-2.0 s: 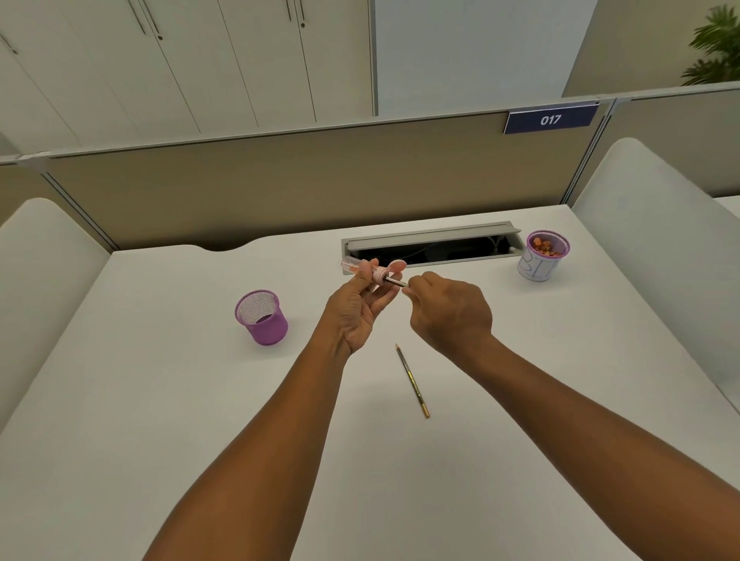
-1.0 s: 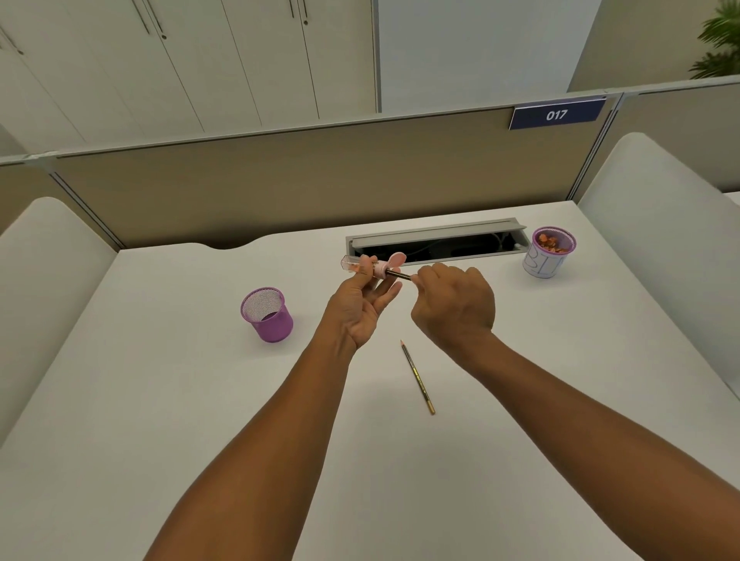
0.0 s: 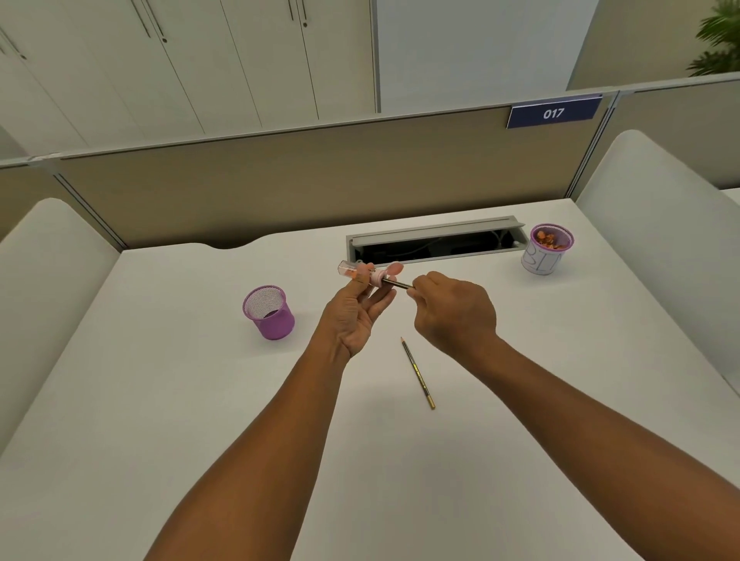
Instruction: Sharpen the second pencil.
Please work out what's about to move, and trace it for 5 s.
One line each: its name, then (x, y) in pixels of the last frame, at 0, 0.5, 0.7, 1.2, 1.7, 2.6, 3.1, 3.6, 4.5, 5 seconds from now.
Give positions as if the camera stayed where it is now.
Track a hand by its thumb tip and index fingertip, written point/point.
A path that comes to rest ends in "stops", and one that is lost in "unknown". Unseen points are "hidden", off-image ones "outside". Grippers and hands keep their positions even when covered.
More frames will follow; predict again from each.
black and gold pencil: (409, 287) (409, 305) (410, 298) (406, 299) (402, 302) (411, 306) (406, 293) (411, 290) (401, 285) (409, 288)
right hand: (418, 293)/(424, 300) (415, 300)/(411, 322) (410, 298)/(414, 301) (413, 297)/(410, 315) (408, 297)/(409, 321) (409, 309)/(409, 308) (410, 289)/(412, 295) (415, 290)/(421, 291) (407, 286)/(414, 290) (418, 283)/(413, 304)

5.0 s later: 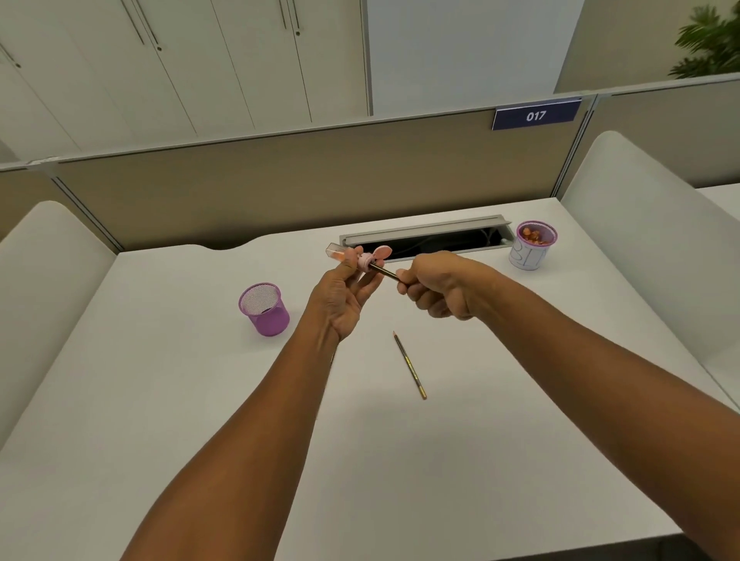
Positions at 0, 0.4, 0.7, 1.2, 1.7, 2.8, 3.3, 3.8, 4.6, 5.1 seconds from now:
pink pencil sharpener: (361, 258) (364, 257) (364, 259) (361, 262) (361, 258) (358, 253) (357, 252) (346, 257) (349, 258) (359, 262)
black and gold pencil: (398, 278) (397, 267) (396, 276) (392, 272) (392, 280) (385, 266) (388, 275) (388, 277) (391, 282) (392, 276)
left hand: (355, 252)/(364, 255) (358, 251)/(368, 255) (360, 252)/(368, 256) (358, 255)/(364, 260) (352, 251)/(366, 250) (351, 248)/(364, 248) (347, 248)/(363, 243) (340, 254)/(352, 254) (344, 254)/(355, 255) (356, 257)/(363, 261)
right hand: (406, 273)/(402, 292) (416, 273)/(417, 278) (407, 275)/(405, 288) (407, 273)/(409, 278) (400, 275)/(396, 294) (392, 268)/(397, 275) (394, 275)/(388, 282) (393, 273)/(390, 294) (385, 282)/(392, 286) (400, 272)/(398, 279)

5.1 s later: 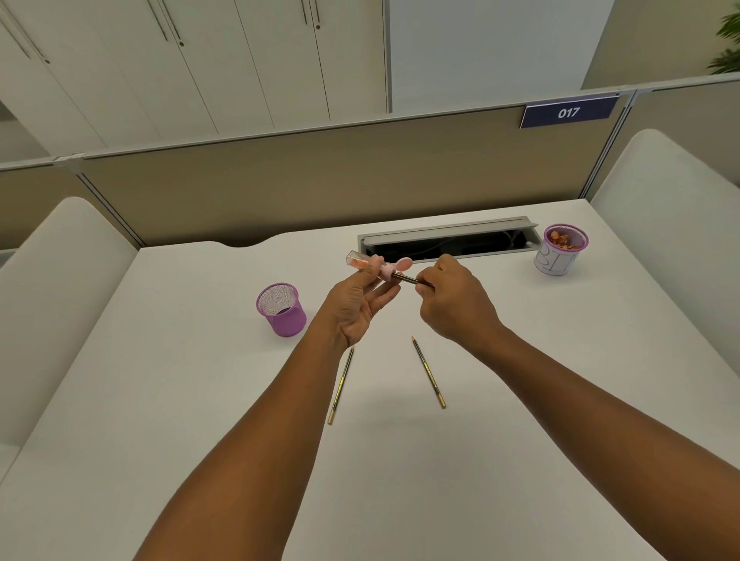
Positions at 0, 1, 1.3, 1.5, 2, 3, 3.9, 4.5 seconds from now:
pink pencil sharpener: (382, 267) (377, 252) (378, 253) (378, 254) (381, 257) (384, 267) (386, 269) (376, 271)
black and gold pencil: (416, 282) (420, 259) (426, 280) (416, 272) (425, 286) (405, 291) (417, 309) (424, 312)
left hand: (378, 262)/(385, 266) (372, 246)/(382, 248) (373, 248)/(381, 248) (372, 248)/(382, 250) (375, 251)/(386, 250) (376, 261)/(388, 258) (379, 266)/(392, 259) (371, 268)/(384, 266)
right hand: (424, 279)/(422, 285) (432, 253)/(441, 272) (432, 273)/(425, 290) (422, 265)/(430, 277) (427, 276)/(424, 293) (412, 279)/(419, 299) (424, 293)/(421, 307) (427, 295)/(424, 313)

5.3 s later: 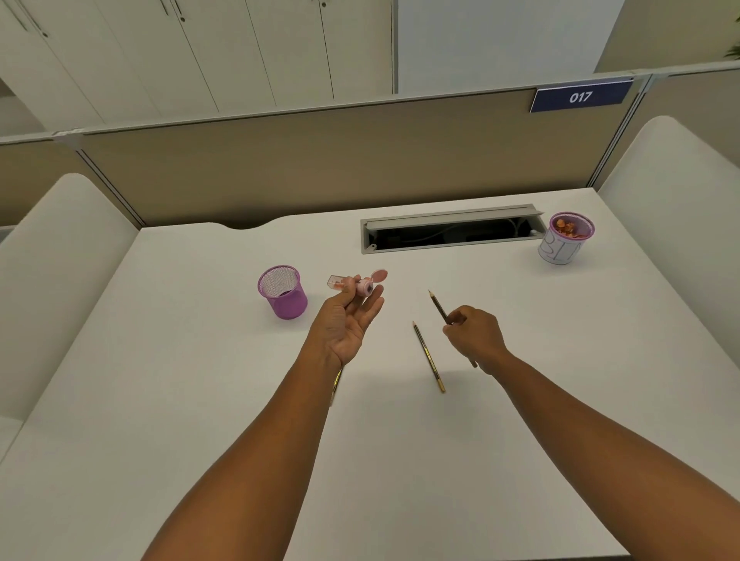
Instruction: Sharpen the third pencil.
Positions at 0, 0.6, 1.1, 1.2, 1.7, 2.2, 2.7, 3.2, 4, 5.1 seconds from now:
pink pencil sharpener: (358, 285) (349, 303) (348, 303) (348, 302) (346, 297) (338, 291) (328, 294) (329, 284) (341, 270) (356, 264)
black and gold pencil: (449, 322) (445, 344) (443, 348) stops
black and gold pencil: (338, 382) (338, 382) (338, 382) (338, 382) (338, 382) (338, 382) (334, 357) (357, 317) (383, 273) (399, 261)
left hand: (356, 283)/(366, 282) (344, 299)/(352, 300) (345, 298)/(351, 300) (344, 298)/(351, 300) (342, 294)/(350, 295) (334, 288)/(343, 289) (324, 291)/(332, 291) (324, 282)/(333, 282) (339, 266)/(349, 270) (355, 261)/(363, 261)
right hand: (451, 327)/(445, 323) (446, 353)/(445, 350) (440, 355)/(443, 350) (440, 355)/(443, 349) (437, 330)/(441, 330) (348, 348)/(360, 342) (340, 361)/(349, 354) (365, 331)/(362, 329) (394, 285)/(391, 282) (412, 270)/(419, 281)

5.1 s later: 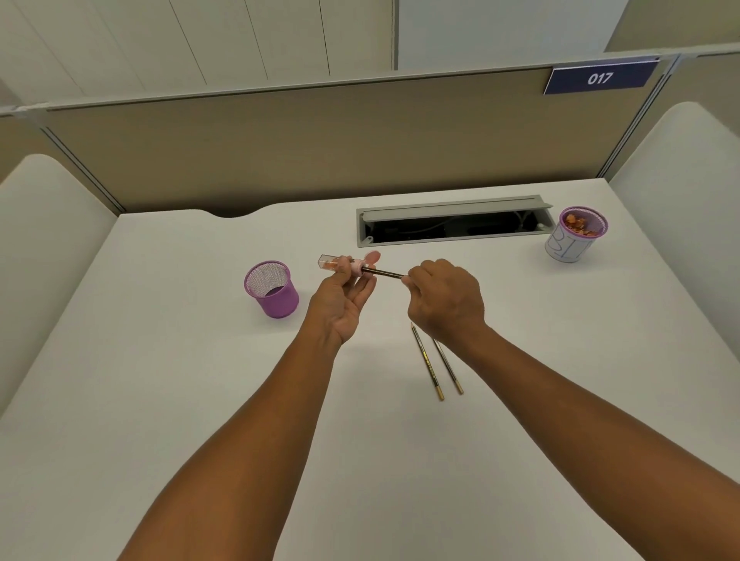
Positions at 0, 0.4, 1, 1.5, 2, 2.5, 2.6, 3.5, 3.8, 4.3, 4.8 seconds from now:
pink pencil sharpener: (350, 265) (356, 268) (365, 270) (362, 269) (360, 268) (365, 263) (364, 260) (363, 261) (366, 263) (364, 267) (370, 272)
black and gold pencil: (400, 276) (401, 290) (409, 290) (411, 286) (405, 293) (408, 299) (407, 295) (391, 306) (402, 310) (400, 315) (413, 328)
left hand: (350, 262)/(358, 262) (355, 264)/(359, 267) (365, 264)/(370, 266) (360, 265)/(367, 266) (359, 263)/(366, 264) (362, 260)/(370, 258) (361, 257)/(369, 255) (360, 258)/(369, 255) (363, 262)/(374, 257) (362, 264)/(372, 261) (365, 268)/(378, 265)
right hand: (413, 275)/(420, 287) (407, 282)/(409, 302) (414, 290)/(410, 306) (423, 280)/(430, 292) (409, 283)/(416, 290) (418, 281)/(412, 301) (418, 277)/(413, 300) (407, 281)/(410, 288) (429, 286)/(429, 295) (413, 285)/(423, 294) (421, 292)/(420, 312)

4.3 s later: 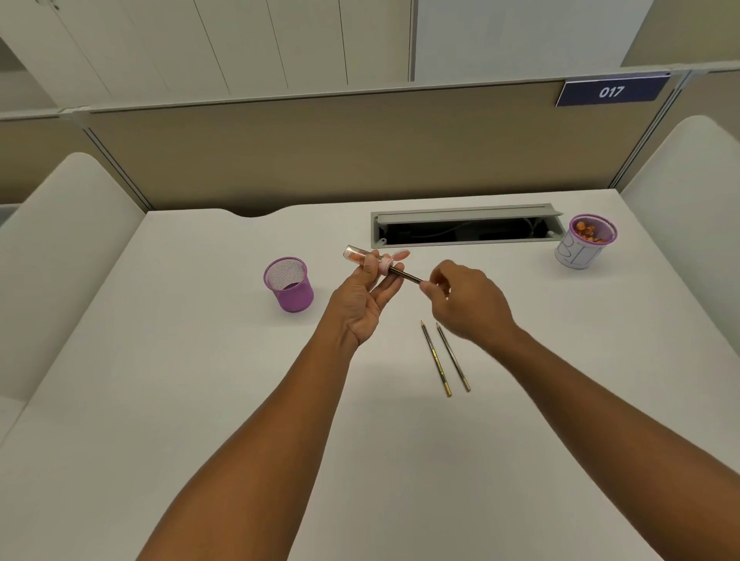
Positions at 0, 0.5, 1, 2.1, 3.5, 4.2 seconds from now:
pink pencil sharpener: (379, 261) (385, 266) (386, 266) (392, 267) (393, 268) (379, 266)
black and gold pencil: (419, 281) (427, 290) (425, 278) (429, 296) stops
right hand: (425, 278)/(435, 287) (433, 285)/(432, 304) (441, 278)/(449, 289) (431, 287)/(426, 308) (436, 292)/(436, 306) (438, 298)/(444, 314)

